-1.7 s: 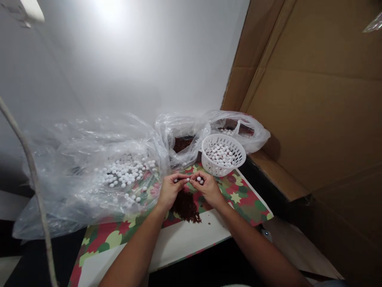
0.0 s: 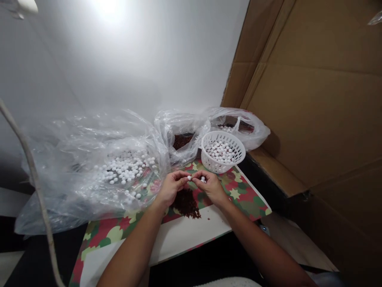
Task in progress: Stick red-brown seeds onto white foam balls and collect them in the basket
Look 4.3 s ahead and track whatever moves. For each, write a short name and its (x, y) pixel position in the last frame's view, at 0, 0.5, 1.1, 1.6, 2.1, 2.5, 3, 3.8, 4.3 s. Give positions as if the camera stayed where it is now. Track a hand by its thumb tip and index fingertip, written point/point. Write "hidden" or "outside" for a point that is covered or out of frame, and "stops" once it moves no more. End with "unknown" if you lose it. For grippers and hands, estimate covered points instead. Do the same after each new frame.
bunch of white foam balls: (204, 179) (201, 178) (203, 182) (205, 182) (201, 178) (201, 178) (202, 176) (201, 175) (228, 144)
white foam ball: hidden hidden (175, 183) (185, 176) (188, 177) (188, 178) hidden hidden hidden
left hand: (190, 178)/(190, 176) (190, 179)/(190, 178) (182, 172)/(183, 174) (186, 175)/(187, 174) (189, 178)/(188, 177) (189, 178)/(189, 177) (188, 177)/(189, 175) (188, 175)/(187, 174) (155, 160)/(159, 165)
right hand: (192, 179)/(193, 180) (191, 178)/(193, 175) (195, 185)/(195, 185) (196, 183)/(195, 184) (192, 179)/(191, 180) (190, 178)/(192, 179) (191, 178)/(192, 178) (190, 176)/(190, 175) (213, 145)/(212, 143)

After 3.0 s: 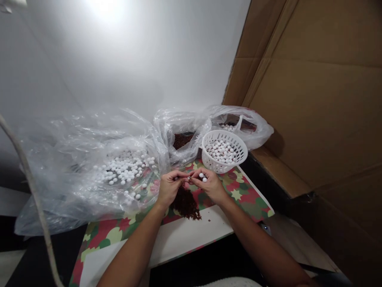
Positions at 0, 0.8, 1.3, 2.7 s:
bunch of white foam balls: (203, 177) (201, 176) (230, 144) (197, 174)
left hand: (189, 178)/(189, 176) (189, 176)/(187, 175) (155, 160)/(159, 166) (186, 184)/(190, 179)
right hand: (191, 179)/(193, 179) (190, 177)/(191, 176) (215, 145)/(213, 143) (190, 179)/(189, 181)

